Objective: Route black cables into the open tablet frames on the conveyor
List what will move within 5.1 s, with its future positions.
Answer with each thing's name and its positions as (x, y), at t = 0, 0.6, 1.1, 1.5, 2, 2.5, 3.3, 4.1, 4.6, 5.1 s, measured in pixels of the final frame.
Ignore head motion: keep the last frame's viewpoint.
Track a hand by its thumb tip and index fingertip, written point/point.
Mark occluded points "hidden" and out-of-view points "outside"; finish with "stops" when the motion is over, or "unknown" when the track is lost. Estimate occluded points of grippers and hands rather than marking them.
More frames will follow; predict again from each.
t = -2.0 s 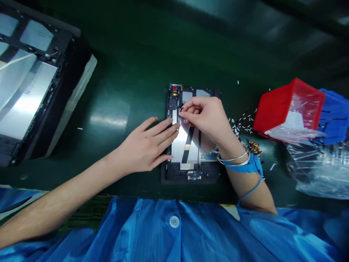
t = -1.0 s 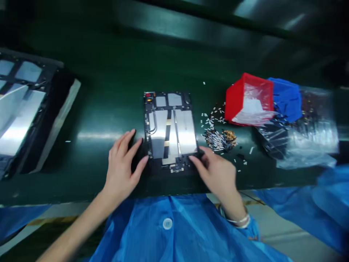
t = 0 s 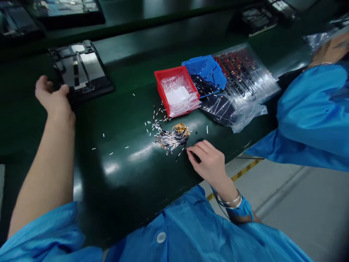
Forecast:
open black tablet frame: (81, 71) (90, 88) (90, 88) (90, 88) hidden hidden hidden hidden hidden hidden
left hand: (68, 86)/(45, 67) (183, 182)/(187, 163) (188, 177)/(188, 159) (187, 176)/(188, 158) (190, 179)/(191, 162) (190, 180)/(191, 163) (190, 179)/(191, 163) (189, 181)/(191, 163) (187, 177)/(190, 163) (188, 177)/(190, 162)
right hand: (191, 149)/(188, 152) (203, 141)/(198, 142) (205, 142)/(204, 145) (200, 150)/(199, 150) (203, 156)/(201, 157) (196, 155)/(195, 156) (194, 158)/(190, 153) (195, 161)/(189, 153) (195, 158)/(188, 150) (197, 162)/(191, 157)

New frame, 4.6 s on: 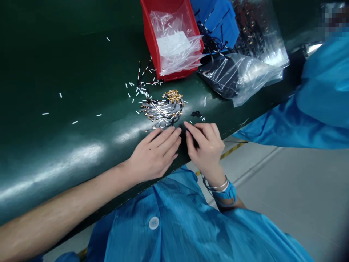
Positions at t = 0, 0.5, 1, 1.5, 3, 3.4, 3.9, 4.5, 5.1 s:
right hand: (188, 132)/(181, 123) (190, 137)/(184, 131) (205, 118)/(199, 117) (199, 121)/(200, 128) (189, 125)/(179, 121) (192, 130)/(182, 128) (203, 117)/(198, 118) (202, 121)/(198, 122) (200, 125)/(198, 125)

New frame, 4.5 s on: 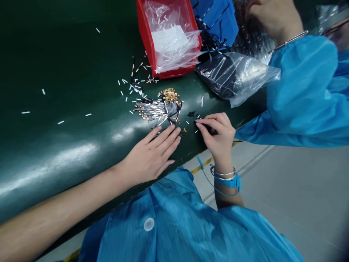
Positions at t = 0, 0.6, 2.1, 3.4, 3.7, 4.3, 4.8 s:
left hand: (175, 160)/(180, 138) (175, 160)/(180, 139) (174, 158)/(180, 138) (173, 154)/(177, 134) stops
right hand: (198, 122)/(195, 123) (196, 125)/(195, 125) (186, 136)/(183, 128) (192, 126)/(184, 126) (194, 118)/(188, 118) (192, 123)/(188, 124) (191, 118)/(188, 123)

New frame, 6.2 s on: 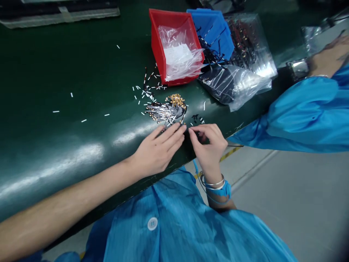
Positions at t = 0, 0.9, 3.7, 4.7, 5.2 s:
stack of tablet frames on white foam: (60, 11) hidden outside outside outside
thin black cable: hidden hidden hidden (120, 132) (79, 107)
left hand: (176, 149)/(183, 138) (179, 155)/(183, 134) outside (128, 141)/(139, 137) (98, 119)/(98, 124)
right hand: (191, 129)/(191, 132) (190, 129)/(184, 127) (196, 150)/(190, 157) (127, 129)/(115, 136) (72, 104)/(65, 116)

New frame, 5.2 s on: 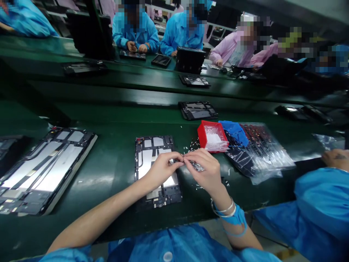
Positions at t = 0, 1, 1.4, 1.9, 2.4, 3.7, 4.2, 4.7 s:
open black tablet frame: (158, 171) (158, 171) (158, 171) (158, 171) (158, 171) (154, 166) (153, 165) (153, 164)
thin black cable: (183, 159) (179, 161) (182, 162) (161, 171) (141, 157) stops
left hand: (183, 164)/(184, 166) (177, 163)/(185, 166) (178, 163)/(182, 163) (164, 177)/(162, 180) (124, 176)/(127, 166) (135, 184)/(141, 170) (137, 186)/(144, 174) (138, 185)/(145, 174)
right hand: (186, 158)/(183, 162) (181, 160)/(178, 162) (204, 145)/(200, 141) (165, 168)/(160, 171) (143, 158)/(143, 158) (141, 152)/(144, 152) (138, 152)/(144, 152) (143, 152)/(145, 153)

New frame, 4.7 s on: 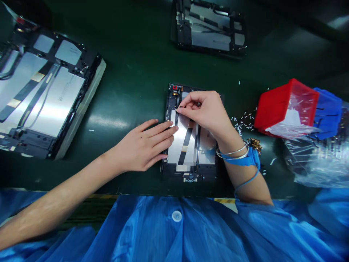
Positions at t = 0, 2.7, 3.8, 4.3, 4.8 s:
open black tablet frame: (192, 133) outside stops
open black tablet frame: (41, 93) (175, 108) (210, 149) stops
thin black cable: hidden (262, 168) (255, 156) (241, 145) (235, 143)
left hand: (168, 155)/(176, 142) (184, 153)/(180, 145) (246, 160)/(250, 172) (244, 141)/(239, 129) (228, 147)/(244, 122)
right hand: (177, 110)/(180, 113) (270, 168)/(264, 169) (264, 164)/(251, 163) (276, 137)/(268, 133) (245, 144)/(238, 143)

